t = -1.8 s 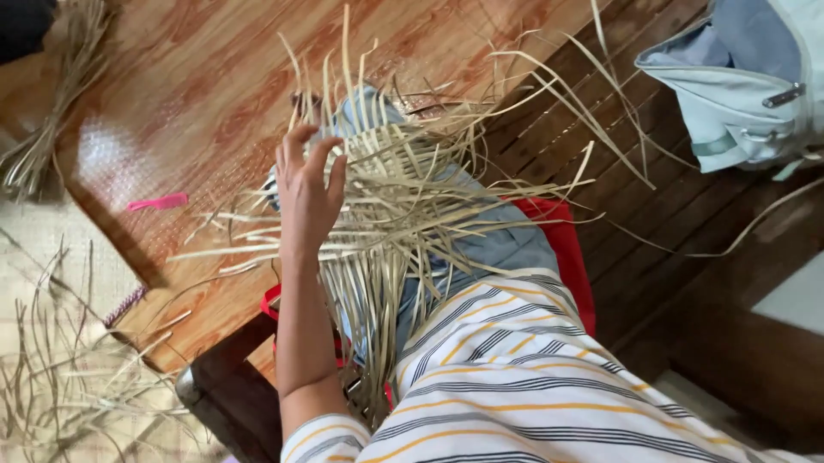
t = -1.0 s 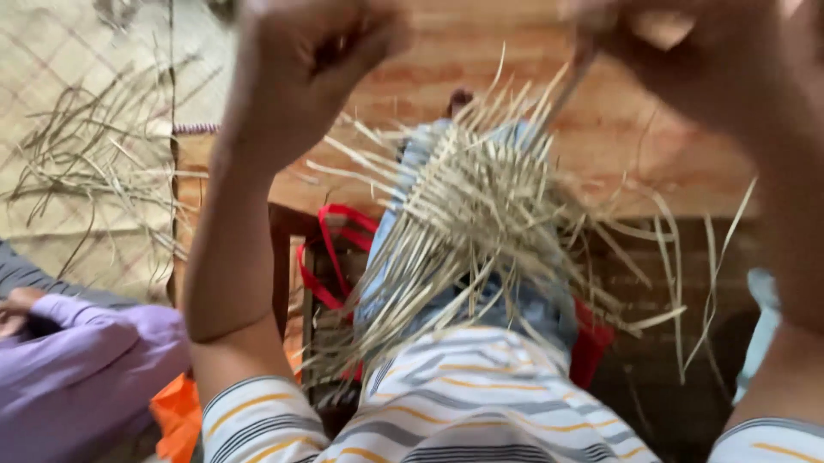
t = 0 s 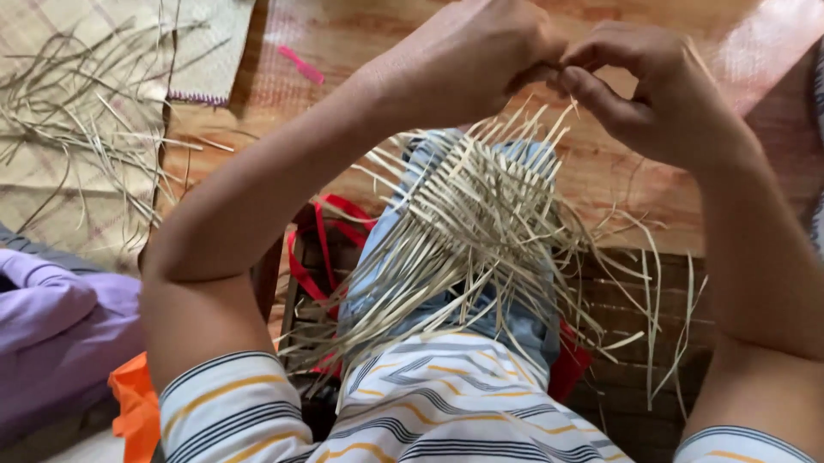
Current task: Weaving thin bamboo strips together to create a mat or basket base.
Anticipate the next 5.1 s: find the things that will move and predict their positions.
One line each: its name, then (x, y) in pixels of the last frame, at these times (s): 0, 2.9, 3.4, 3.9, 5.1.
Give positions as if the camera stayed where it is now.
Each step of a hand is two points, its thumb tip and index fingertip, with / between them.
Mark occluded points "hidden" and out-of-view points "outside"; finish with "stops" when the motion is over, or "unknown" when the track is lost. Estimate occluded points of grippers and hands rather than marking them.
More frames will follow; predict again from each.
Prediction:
partly woven bamboo strip mat: (470, 212) (470, 212) (470, 212) (470, 212) (459, 199)
single thin bamboo strip: (566, 84) (507, 147) (480, 147) (496, 144) (488, 137)
left hand: (530, 72)/(535, 86) (304, 44)/(313, 43) (300, 77)/(307, 81) (457, 95)/(462, 91) (480, 121)/(477, 107)
right hand: (564, 82)/(563, 80) (583, 178)/(576, 177) (606, 192)/(603, 215) (591, 194)/(595, 218) (513, 154)/(512, 150)

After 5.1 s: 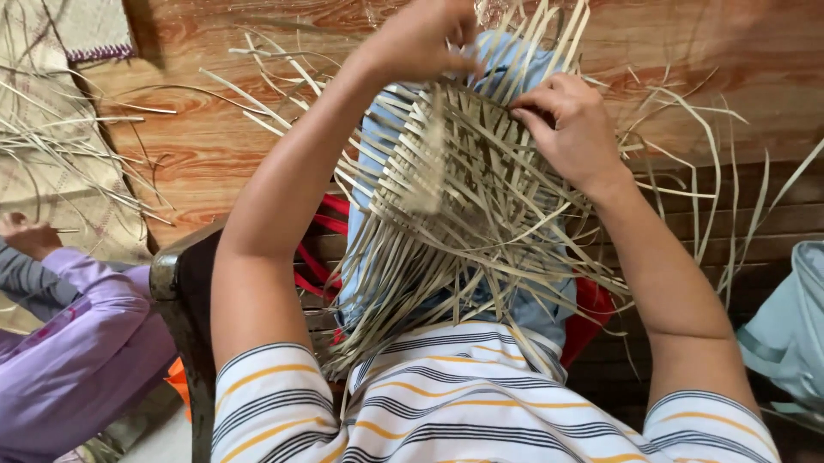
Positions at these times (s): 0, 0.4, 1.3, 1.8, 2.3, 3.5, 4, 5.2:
partly woven bamboo strip mat: (461, 174) (460, 175) (465, 182) (460, 183) (458, 186) (458, 194) stops
left hand: (471, 73)/(464, 55) (496, 86)/(471, 86) (493, 111)/(485, 91) (493, 111)/(485, 95) (494, 115)/(494, 99) (510, 120)/(489, 94) (503, 121)/(489, 97) (510, 138)/(514, 110)
right hand: (517, 113)/(515, 109) (520, 120)/(522, 114) (520, 114)/(523, 90) (505, 130)/(502, 122) (509, 147)/(508, 121) (530, 124)/(529, 116) (514, 153)/(516, 132) (515, 145)/(519, 122)

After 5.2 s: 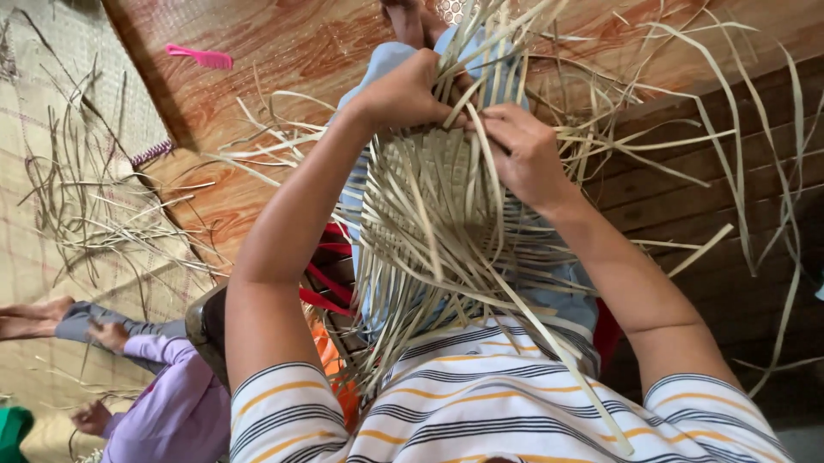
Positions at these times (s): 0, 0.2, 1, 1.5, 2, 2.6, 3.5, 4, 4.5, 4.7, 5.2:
left hand: (469, 133)/(468, 103) (474, 131)/(481, 102) (466, 120)/(477, 112) (458, 124)/(473, 101) (470, 129)/(487, 97) (452, 124)/(478, 121) (469, 140)/(495, 107) (466, 117)/(488, 87) (488, 143)/(493, 115) (485, 138)/(495, 106) (478, 144)/(489, 102)
right hand: (475, 139)/(470, 116) (485, 104)/(485, 96) (488, 148)/(476, 134) (483, 149)/(480, 131) (498, 103)/(504, 85) (490, 144)/(486, 130) (497, 126)/(501, 121) (438, 139)/(473, 66) outside/(599, 11) (531, 119)/(540, 106) (497, 131)/(521, 59)

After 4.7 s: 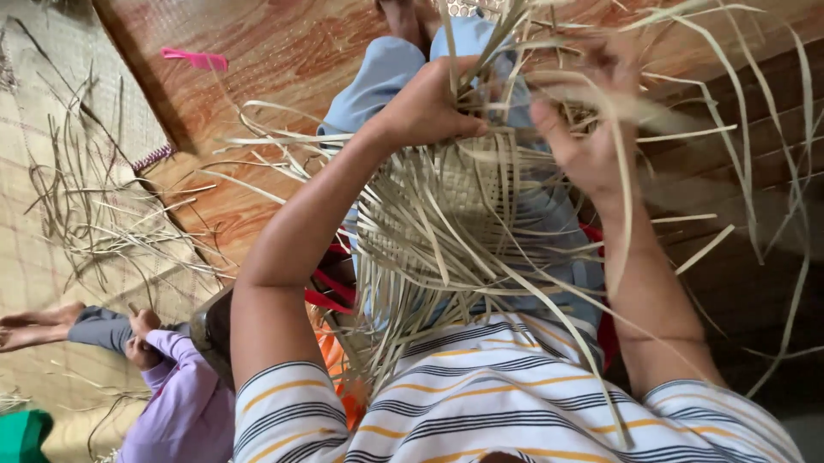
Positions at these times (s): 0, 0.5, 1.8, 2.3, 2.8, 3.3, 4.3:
partly woven bamboo strip mat: (440, 206) (438, 210) (435, 212) (437, 214) (438, 214) (433, 217) (426, 217)
left hand: (478, 135)/(487, 102) (472, 142)/(480, 98) (473, 137)/(493, 103) (490, 136)/(481, 112) (481, 124)/(482, 113) (476, 135)/(484, 109) (459, 133)/(462, 111)
right hand: (523, 114)/(532, 100) (490, 127)/(511, 51) (496, 133)/(496, 124) (541, 89)/(547, 97) (512, 143)/(509, 128) (475, 173)/(468, 164) (490, 150)/(488, 134)

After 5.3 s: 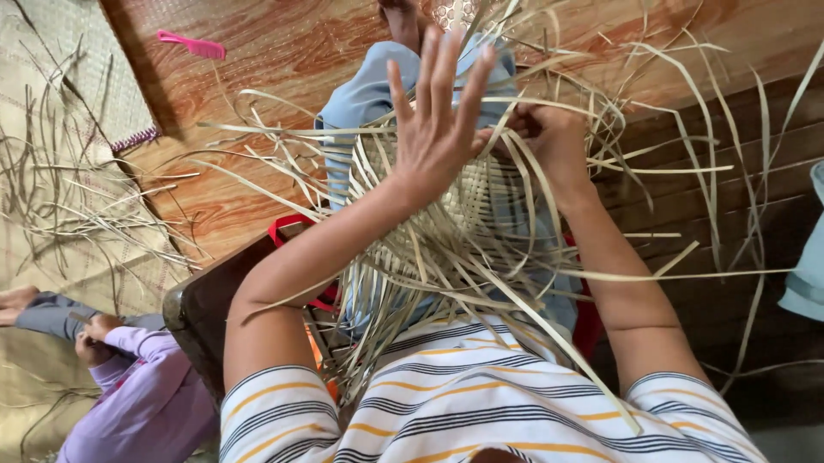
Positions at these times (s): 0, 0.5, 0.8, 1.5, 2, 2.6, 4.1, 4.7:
partly woven bamboo strip mat: (438, 206) (432, 203) (430, 200) (413, 221) (414, 224) (416, 219) (425, 221) (422, 222)
left hand: (468, 119)/(478, 51) (479, 231)/(519, 227) (490, 276)/(508, 234) (401, 103)/(388, 63) (425, 133)/(417, 118) (425, 129)/(427, 110) (429, 132)/(424, 111) (434, 131)/(429, 122)
right hand: (530, 111)/(517, 116) (477, 140)/(505, 126) (482, 76)/(501, 95) (448, 123)/(463, 118) (457, 146)/(420, 128) (441, 155)/(438, 149) (452, 120)/(450, 114) (455, 149)/(447, 138)

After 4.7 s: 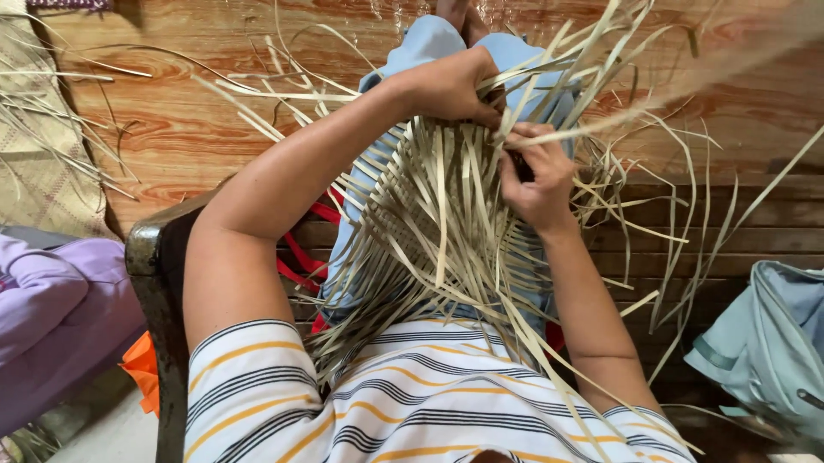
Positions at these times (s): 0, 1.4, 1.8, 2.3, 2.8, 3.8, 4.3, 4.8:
left hand: (491, 127)/(489, 117) (475, 126)/(479, 107) (475, 127)/(478, 116) (480, 133)/(475, 126) (484, 121)/(485, 91) (492, 133)/(503, 104) (465, 120)/(462, 110) (457, 119)/(476, 122)
right hand: (501, 151)/(502, 137) (489, 155)/(483, 140) (502, 126)/(505, 118) (487, 135)/(500, 121) (492, 139)/(481, 131) (649, 213)/(630, 90) (488, 139)/(491, 116) (494, 119)/(495, 112)

